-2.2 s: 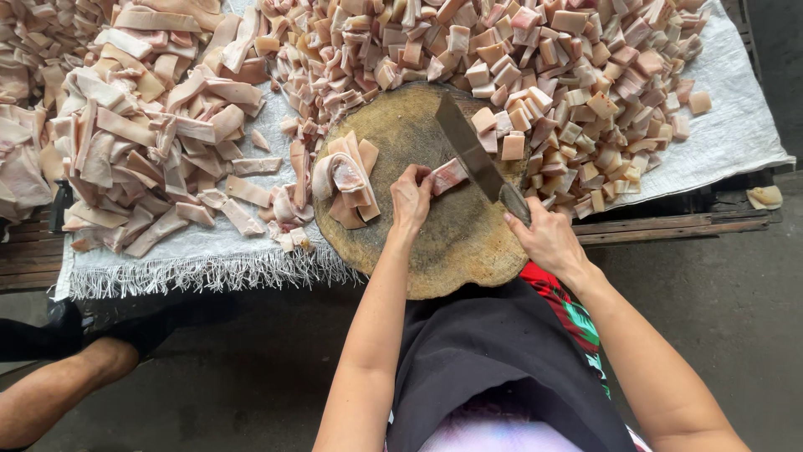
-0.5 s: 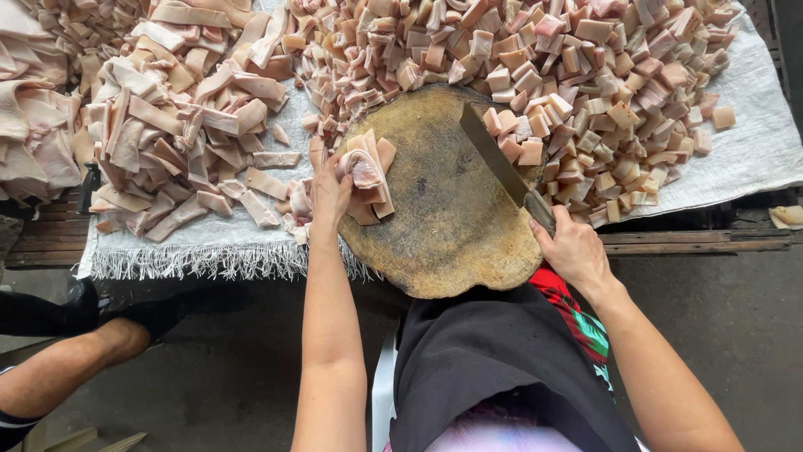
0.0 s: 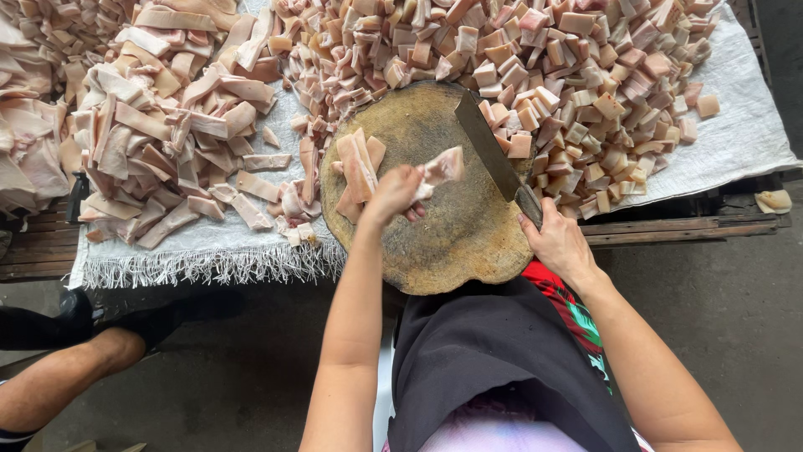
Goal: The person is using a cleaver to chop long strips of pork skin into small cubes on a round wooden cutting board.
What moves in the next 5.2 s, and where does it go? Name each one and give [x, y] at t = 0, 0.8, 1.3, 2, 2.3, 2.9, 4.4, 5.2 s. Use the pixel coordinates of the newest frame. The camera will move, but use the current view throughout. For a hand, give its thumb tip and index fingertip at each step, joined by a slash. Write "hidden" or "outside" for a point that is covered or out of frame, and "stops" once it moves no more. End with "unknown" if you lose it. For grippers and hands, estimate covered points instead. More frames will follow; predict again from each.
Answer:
cleaver: [494, 156] [495, 155] [473, 164] [469, 105] [469, 155] [467, 158] [453, 131] [451, 174]
twisted white pork skin strip: [437, 171] [447, 186] [438, 190] [438, 192] [436, 192] [449, 179] [450, 182] [447, 189]
left hand: [422, 169]/[425, 183] [416, 188]/[416, 178] [410, 201]/[414, 196] [409, 207]/[403, 205] [405, 206]/[400, 202] [421, 191]/[417, 188] [437, 183]/[432, 178] [422, 179]/[421, 170]
right hand: [519, 216]/[539, 214] [519, 217]/[537, 212] [503, 232]/[516, 230] [500, 208]/[516, 198] [501, 209]/[518, 203] [491, 213]/[509, 209] [487, 213]/[503, 204] [482, 224]/[499, 215]

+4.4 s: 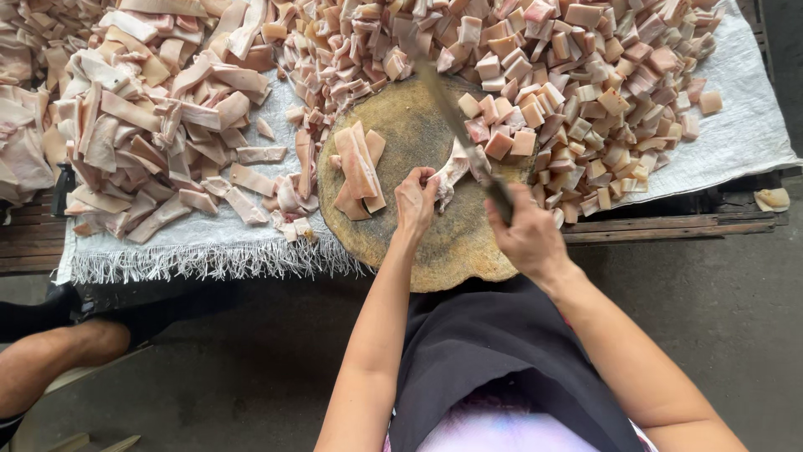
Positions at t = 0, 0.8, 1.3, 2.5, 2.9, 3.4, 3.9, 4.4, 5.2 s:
cleaver: [454, 123] [451, 166] [502, 121] [486, 146] [479, 127] [463, 156] [451, 159] [475, 104] [463, 189]
pale pork skin strip: [359, 159] [359, 159] [359, 159] [450, 161] [441, 176] [435, 181] [441, 178] [447, 178] hidden
left hand: [436, 176]/[431, 171] [421, 172]/[419, 162] [447, 174]/[441, 164] [425, 176]/[427, 166] [417, 185]/[409, 178] [413, 186]/[408, 183] [422, 182]/[421, 179] [433, 179]/[432, 174] [383, 177]/[351, 158]
right hand: [489, 208]/[505, 199] [483, 219]/[500, 209] [521, 200]/[532, 201] [515, 208]/[530, 202] [508, 201]/[520, 190] [499, 214]/[514, 210] [478, 212]/[495, 207] [504, 200]/[519, 190] [507, 247]/[521, 234]

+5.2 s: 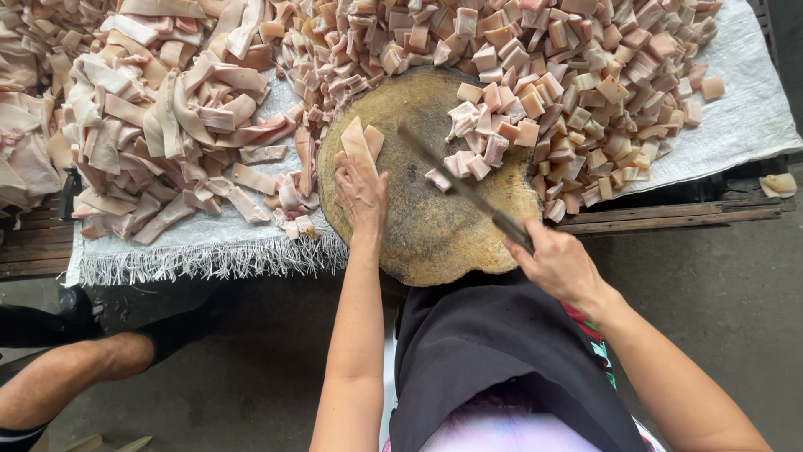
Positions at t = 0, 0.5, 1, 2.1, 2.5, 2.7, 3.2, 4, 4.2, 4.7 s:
cleaver: [462, 186] [487, 123] [485, 155] [473, 105] [472, 156] [485, 119] [459, 157] [469, 148] [476, 141] [498, 164]
flat pork skin strip: [358, 151] [361, 154] [447, 179] [441, 187] [432, 196] [448, 179] [440, 183] [440, 172] [439, 164] hidden
bent tan pork skin strip: [347, 186] [347, 186] [347, 186] [347, 186] [347, 186] [347, 186] [347, 186] [347, 186] [347, 186] [362, 158]
bunch of pork skin cubes: [484, 132] [505, 102] [496, 117] [496, 117] [496, 117] [496, 117] [496, 117] [496, 117] [496, 117] [490, 111]
left hand: [384, 177]/[351, 159] [369, 163]/[371, 153] [418, 182]/[420, 176] [415, 199]/[412, 197] [415, 201]/[411, 198] [428, 190]/[424, 187] [426, 189]/[422, 185] [428, 181]/[426, 170] [389, 178]/[385, 163] [352, 184]/[341, 169]
right hand: [507, 243]/[522, 229] [522, 173]/[540, 167] [514, 219]/[532, 210] [504, 205]/[519, 199] [508, 211]/[526, 210] [518, 192]/[534, 184] [497, 216]/[512, 212] [501, 214]/[513, 213] [514, 220]/[528, 209] [538, 219]/[556, 212]

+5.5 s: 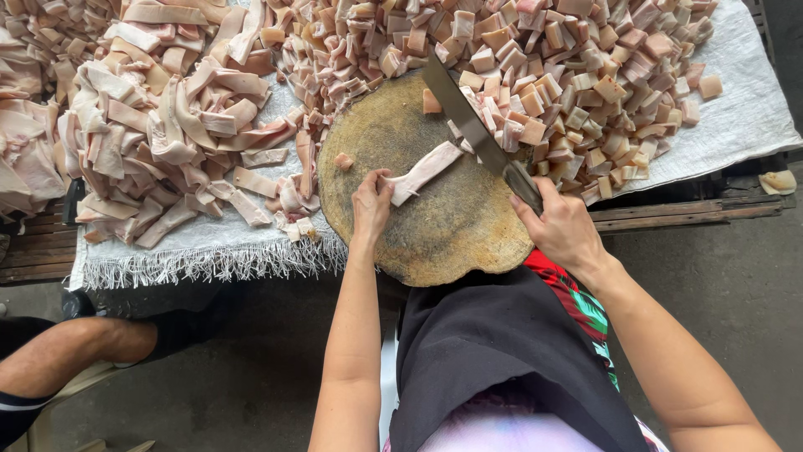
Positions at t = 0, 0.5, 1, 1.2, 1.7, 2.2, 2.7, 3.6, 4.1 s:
cleaver: [474, 128] [451, 152] [455, 156] [465, 158] [454, 167] [447, 103] [463, 158] [475, 132] [577, 123]
bent tan pork skin strip: [424, 172] [418, 180] [440, 179] [430, 184] [439, 188] [442, 187] [430, 191] [438, 180] hidden
bunch of pork skin cubes: [502, 116] [502, 116] [502, 116] [502, 116] [502, 116] [502, 116] [502, 116] [502, 116] [496, 94]
left hand: [390, 185]/[387, 176] [386, 183]/[385, 176] [411, 179]/[413, 171] [407, 183]/[406, 175] [419, 181]/[421, 177] [423, 180]/[422, 181] [411, 186]/[412, 186] [424, 182]/[424, 182] [525, 170]/[486, 115]
right hand: [514, 199]/[529, 186] [489, 205]/[507, 201] [485, 209]/[502, 208] [504, 211]/[521, 204] [486, 220]/[504, 217] [489, 209]/[501, 204] [494, 218]/[512, 219] [503, 214]/[514, 210] [575, 203]/[595, 198]

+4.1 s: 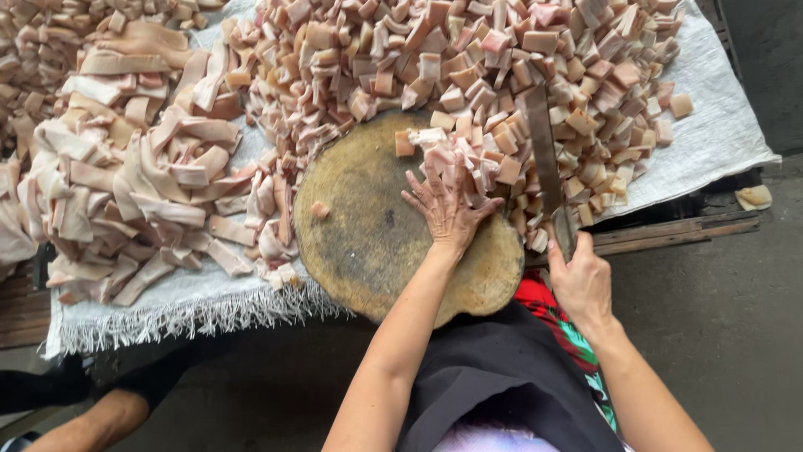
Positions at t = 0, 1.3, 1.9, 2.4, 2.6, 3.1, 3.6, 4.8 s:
cleaver: [547, 163] [482, 174] [477, 184] [475, 195] [472, 197] [471, 191] stops
bunch of pork skin cubes: [462, 153] [474, 109] stops
bunch of white pork skin strips: hidden hidden hidden hidden [255, 224] [265, 195] [260, 193] [337, 206]
left hand: [501, 206]/[458, 156] [418, 139]/[396, 116] [300, 185]/[291, 168] [326, 202]/[316, 198] [337, 183]/[310, 148] [293, 207]/[242, 192] [267, 209]/[247, 196] [285, 226]/[256, 228]
right hand: [551, 243]/[571, 235] [511, 241]/[525, 225] [504, 250]/[518, 233] [499, 258]/[518, 244] [499, 257]/[517, 244] [497, 254]/[518, 245] [498, 251]/[519, 238] [498, 250]/[520, 238]

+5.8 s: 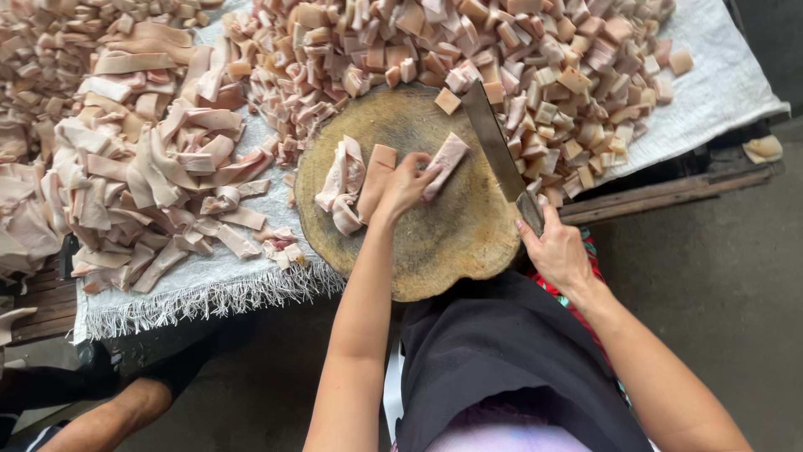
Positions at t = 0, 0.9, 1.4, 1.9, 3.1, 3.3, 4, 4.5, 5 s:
cleaver: [499, 153] [477, 113] [456, 139] [450, 145] [500, 144] [499, 145] [498, 147] [497, 144] [464, 127]
thick tan pork skin strip: [375, 181] [375, 181] [375, 181] [375, 181] [435, 180] [418, 206] [432, 181] [461, 151] [455, 151]
left hand: [436, 172]/[427, 165] [428, 168]/[428, 159] [431, 163]/[426, 161] [440, 158]/[432, 153] [420, 183]/[421, 183] [401, 202]/[396, 200] [433, 182]/[437, 188] [445, 161]/[439, 154] [435, 161]/[433, 157]
right hand: [518, 220]/[538, 199] [505, 181]/[521, 173] [489, 199]/[507, 193] [472, 195]/[493, 188] [524, 208]/[545, 204] [523, 209]/[549, 208] [522, 207]/[545, 203] [523, 208]/[543, 202] [496, 200]/[514, 189]

